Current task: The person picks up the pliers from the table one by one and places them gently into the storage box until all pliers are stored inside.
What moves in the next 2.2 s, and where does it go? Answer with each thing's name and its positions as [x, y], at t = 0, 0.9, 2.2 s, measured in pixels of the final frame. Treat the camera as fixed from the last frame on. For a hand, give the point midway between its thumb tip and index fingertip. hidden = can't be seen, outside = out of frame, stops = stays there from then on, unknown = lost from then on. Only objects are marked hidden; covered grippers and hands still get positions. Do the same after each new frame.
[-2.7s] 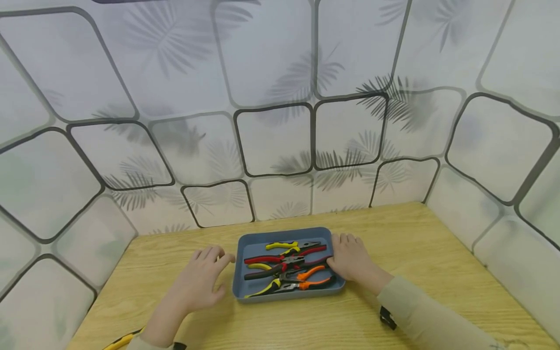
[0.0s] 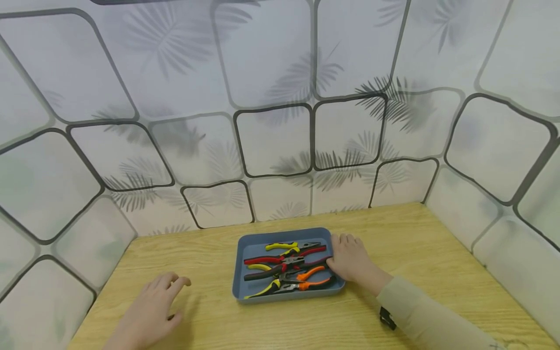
left hand: [189, 299] [179, 304] [162, 315]

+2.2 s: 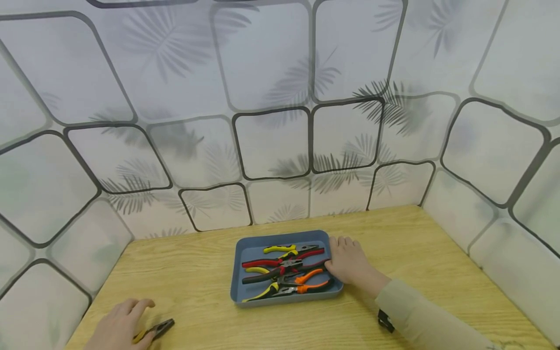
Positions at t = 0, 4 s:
left hand: [159, 319] [143, 340]

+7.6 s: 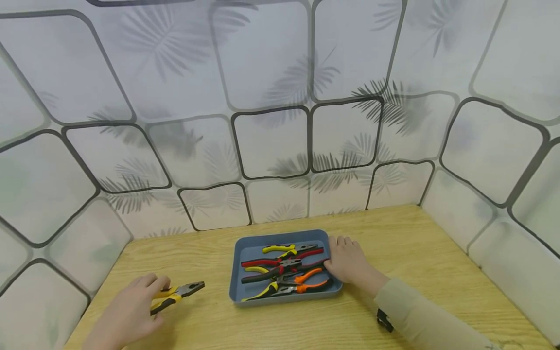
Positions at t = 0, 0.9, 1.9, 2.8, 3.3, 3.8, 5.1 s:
yellow and black combination pliers: [173, 296] [187, 288] [203, 280] [216, 276] [224, 273] [231, 271] [250, 261]
left hand: [168, 303] [181, 294] [196, 282] [208, 277] [218, 274] [224, 271] [244, 260]

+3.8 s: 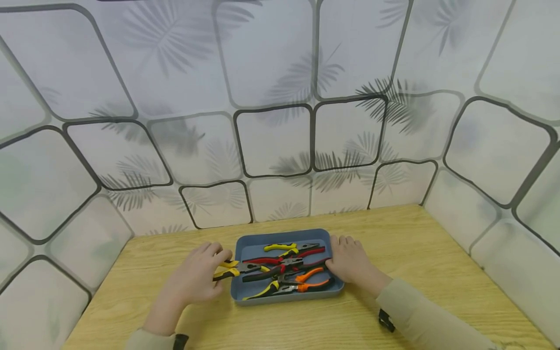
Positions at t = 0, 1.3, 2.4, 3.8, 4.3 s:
yellow and black combination pliers: [233, 269] [251, 260] [267, 254] [277, 251] [278, 252]
left hand: [225, 269] [245, 258] [260, 252] [273, 250] [274, 252]

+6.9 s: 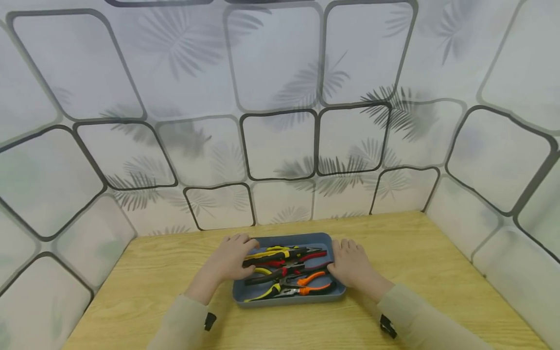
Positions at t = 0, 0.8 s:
left hand: [258, 258] [243, 271]

